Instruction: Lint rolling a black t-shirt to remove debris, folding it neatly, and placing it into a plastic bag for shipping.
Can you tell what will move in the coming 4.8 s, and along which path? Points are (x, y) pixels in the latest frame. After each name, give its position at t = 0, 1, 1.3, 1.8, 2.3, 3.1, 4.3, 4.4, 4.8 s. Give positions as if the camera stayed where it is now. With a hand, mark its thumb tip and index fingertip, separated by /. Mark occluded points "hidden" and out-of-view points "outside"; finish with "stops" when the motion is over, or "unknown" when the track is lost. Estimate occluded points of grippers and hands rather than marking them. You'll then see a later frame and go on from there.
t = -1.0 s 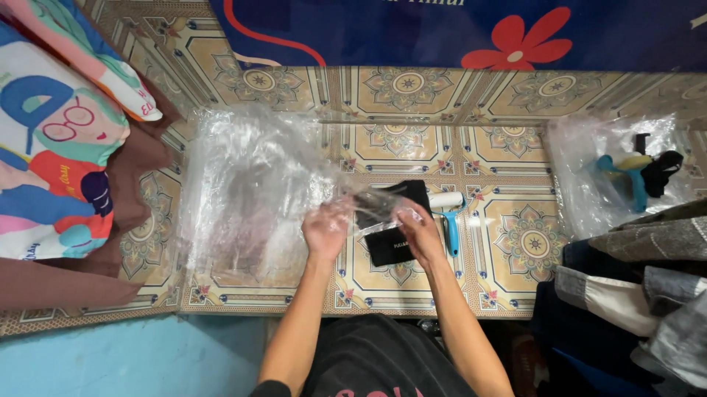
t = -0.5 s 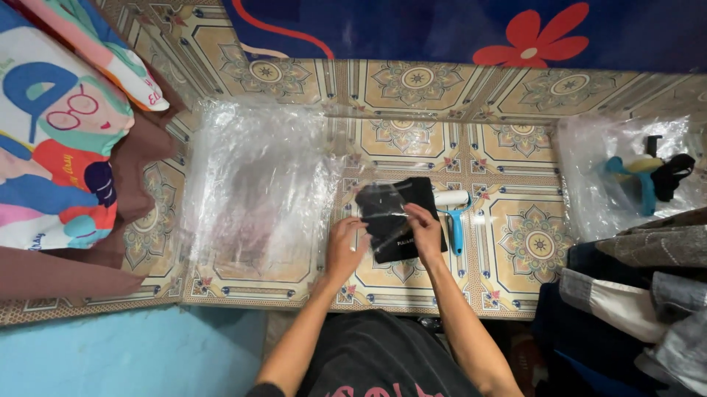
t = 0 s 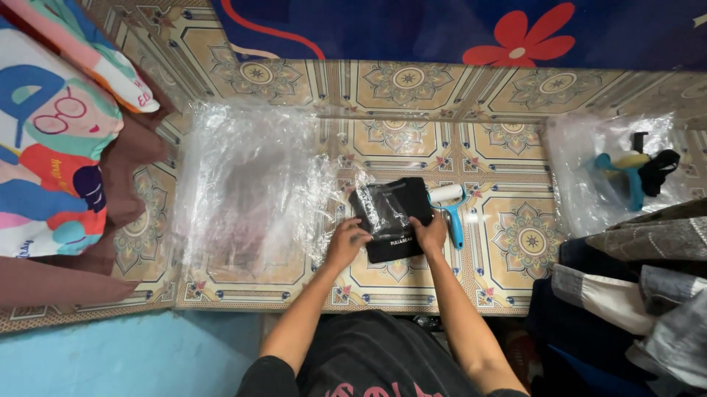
folded black t-shirt: (394, 219) (414, 214) (413, 217) (373, 228) (382, 200) (378, 206) (384, 198) (385, 204) (383, 206)
clear plastic bag: (359, 204) (370, 211) (376, 209) (379, 214) (386, 203) (380, 211) (383, 215) stops
left hand: (370, 238)/(368, 238) (340, 196)/(338, 196) (358, 192)/(355, 192) (397, 226)/(399, 225) (403, 259)/(399, 252) (382, 265)/(382, 266) (355, 250)/(364, 234) (355, 259)/(360, 244) (338, 238)/(325, 223)
right hand: (411, 219)/(429, 210) (422, 228)/(428, 203) (414, 234)/(421, 209) (381, 233)/(378, 227) (391, 217)/(395, 195) (381, 249)/(366, 226) (394, 247)/(394, 222) (399, 253)/(397, 229) (421, 246)/(441, 234)

